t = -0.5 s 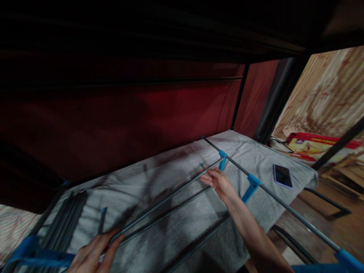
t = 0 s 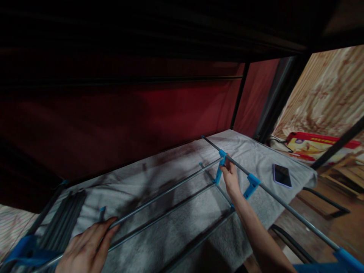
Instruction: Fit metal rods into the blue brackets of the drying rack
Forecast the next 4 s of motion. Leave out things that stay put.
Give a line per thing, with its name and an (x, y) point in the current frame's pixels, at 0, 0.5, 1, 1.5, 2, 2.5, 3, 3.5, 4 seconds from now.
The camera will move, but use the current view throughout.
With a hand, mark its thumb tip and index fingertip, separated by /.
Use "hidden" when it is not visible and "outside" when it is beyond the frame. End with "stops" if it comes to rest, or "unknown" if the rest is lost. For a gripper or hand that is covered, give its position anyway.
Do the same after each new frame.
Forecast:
left hand: (112, 238)/(114, 223) (109, 234)/(116, 215) (106, 232)/(114, 211) (119, 224)/(119, 215) (115, 225)/(119, 223) (113, 227)/(115, 217) (43, 272)/outside (28, 263)/(25, 250) (28, 267)/(32, 248)
right hand: (221, 167)/(225, 157) (222, 167)/(223, 156) (223, 168)/(224, 156) (220, 170)/(223, 160) (201, 192)/(198, 178) (184, 189)/(172, 184) stops

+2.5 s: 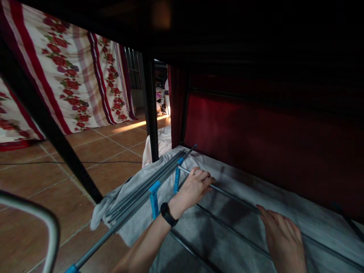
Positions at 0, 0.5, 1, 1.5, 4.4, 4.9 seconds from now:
grey metal rod: (234, 198) (234, 196) (232, 197) (231, 196) (236, 200) (242, 199)
left hand: (212, 188)/(214, 184) (184, 176)/(181, 175) (181, 167)/(181, 161) (180, 168)/(181, 162) unknown
right hand: (268, 226)/(259, 208) (267, 225)/(260, 207) (267, 225)/(260, 207) (267, 226)/(261, 208) (236, 200)/(238, 202) (237, 200)/(236, 199)

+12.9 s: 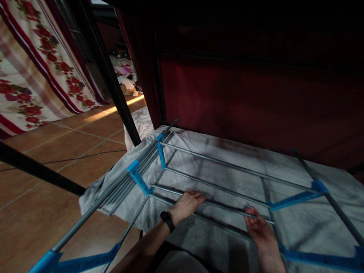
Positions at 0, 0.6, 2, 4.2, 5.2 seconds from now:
grey metal rod: (208, 202) (208, 198) (207, 196) (209, 195) (213, 197)
left hand: (199, 204)/(206, 201) (185, 192)/(187, 192) (186, 190)/(187, 188) (180, 186)/(186, 186) (174, 185)/(178, 180)
right hand: (254, 215)/(255, 211) (261, 216)/(263, 215) (259, 213)/(260, 212) (260, 214)/(260, 212) (268, 219)/(268, 218)

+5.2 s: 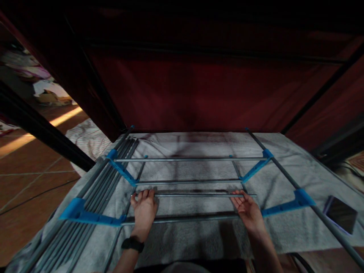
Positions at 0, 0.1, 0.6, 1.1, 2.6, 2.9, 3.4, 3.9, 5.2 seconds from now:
left hand: (150, 201)/(155, 193) (150, 202)/(154, 194) (150, 205)/(155, 198) (153, 205)/(158, 202) (163, 206)/(162, 204) (160, 203)/(159, 200) stops

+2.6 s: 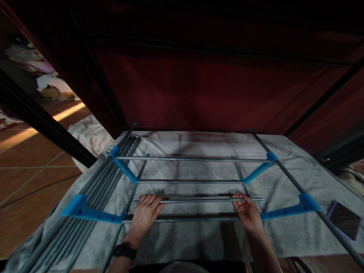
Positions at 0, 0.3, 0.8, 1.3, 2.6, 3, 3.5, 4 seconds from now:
left hand: (164, 204)/(163, 203) (161, 202)/(160, 199) (160, 201)/(158, 199) (159, 201)/(158, 200) (159, 201)/(161, 198) (154, 198)/(155, 195) (154, 199)/(157, 195) (157, 200)/(159, 196)

